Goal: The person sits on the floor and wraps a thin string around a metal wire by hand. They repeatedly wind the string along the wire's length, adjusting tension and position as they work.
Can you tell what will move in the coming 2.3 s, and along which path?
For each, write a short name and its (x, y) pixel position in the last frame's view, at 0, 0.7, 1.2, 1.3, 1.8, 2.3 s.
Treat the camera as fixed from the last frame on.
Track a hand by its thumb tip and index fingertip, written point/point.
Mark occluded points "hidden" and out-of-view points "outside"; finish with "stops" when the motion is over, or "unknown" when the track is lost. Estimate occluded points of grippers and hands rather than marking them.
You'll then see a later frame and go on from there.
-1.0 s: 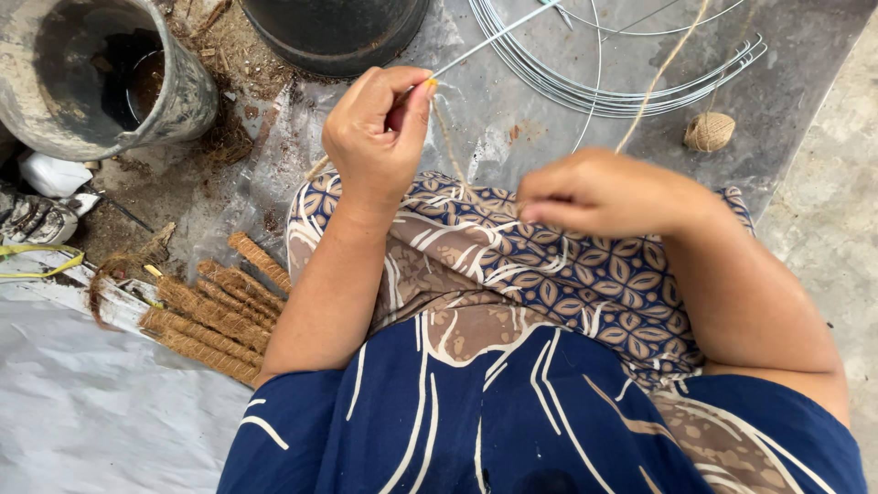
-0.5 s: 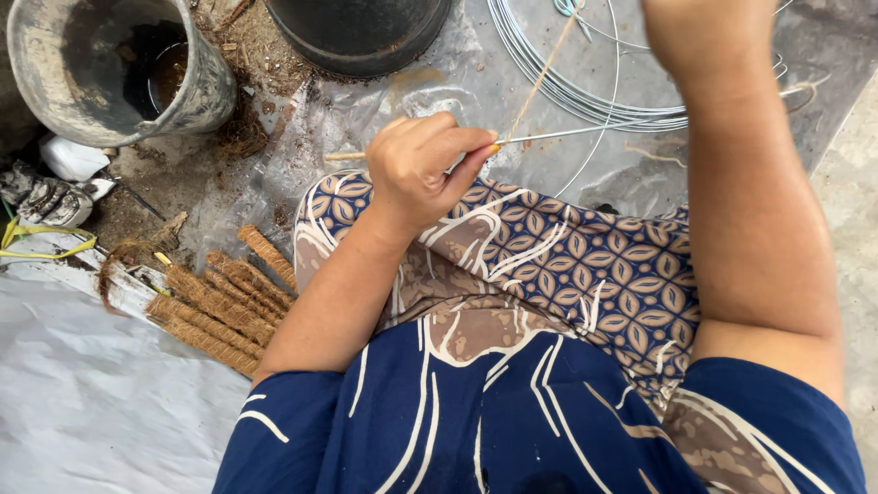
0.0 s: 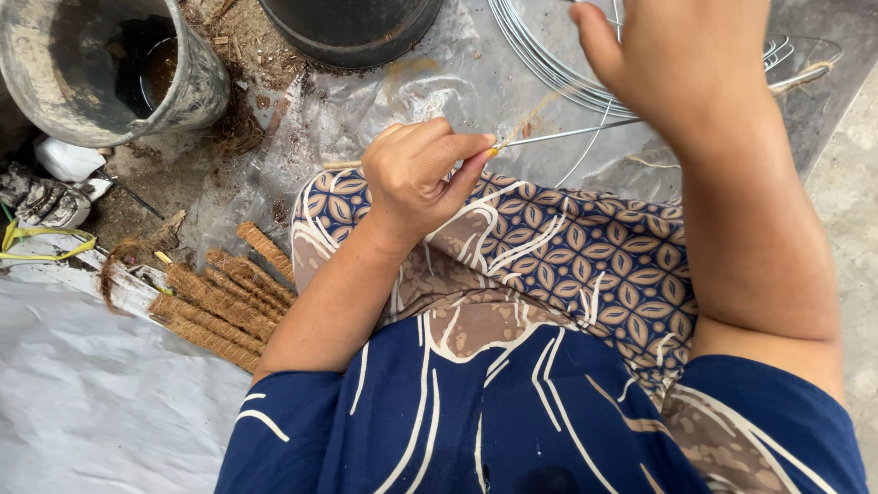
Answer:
straight metal wire rod: (576, 132) (589, 106) (587, 104) (587, 103) (581, 102) (505, 44)
thin jute string: (542, 103) (614, 49) (652, 81) (651, 80) (652, 73) (595, 54)
left hand: (487, 147)/(479, 145) (486, 132)/(477, 127) (489, 133)/(475, 129) (488, 134)/(476, 124) (487, 130)/(485, 116) (398, 96)/(395, 90)
right hand: (603, 53)/(613, 44) (510, 130)/(544, 83) (493, 120)/(495, 127) (487, 123)/(488, 127) (485, 125)/(478, 132) (816, 10)/(847, 6)

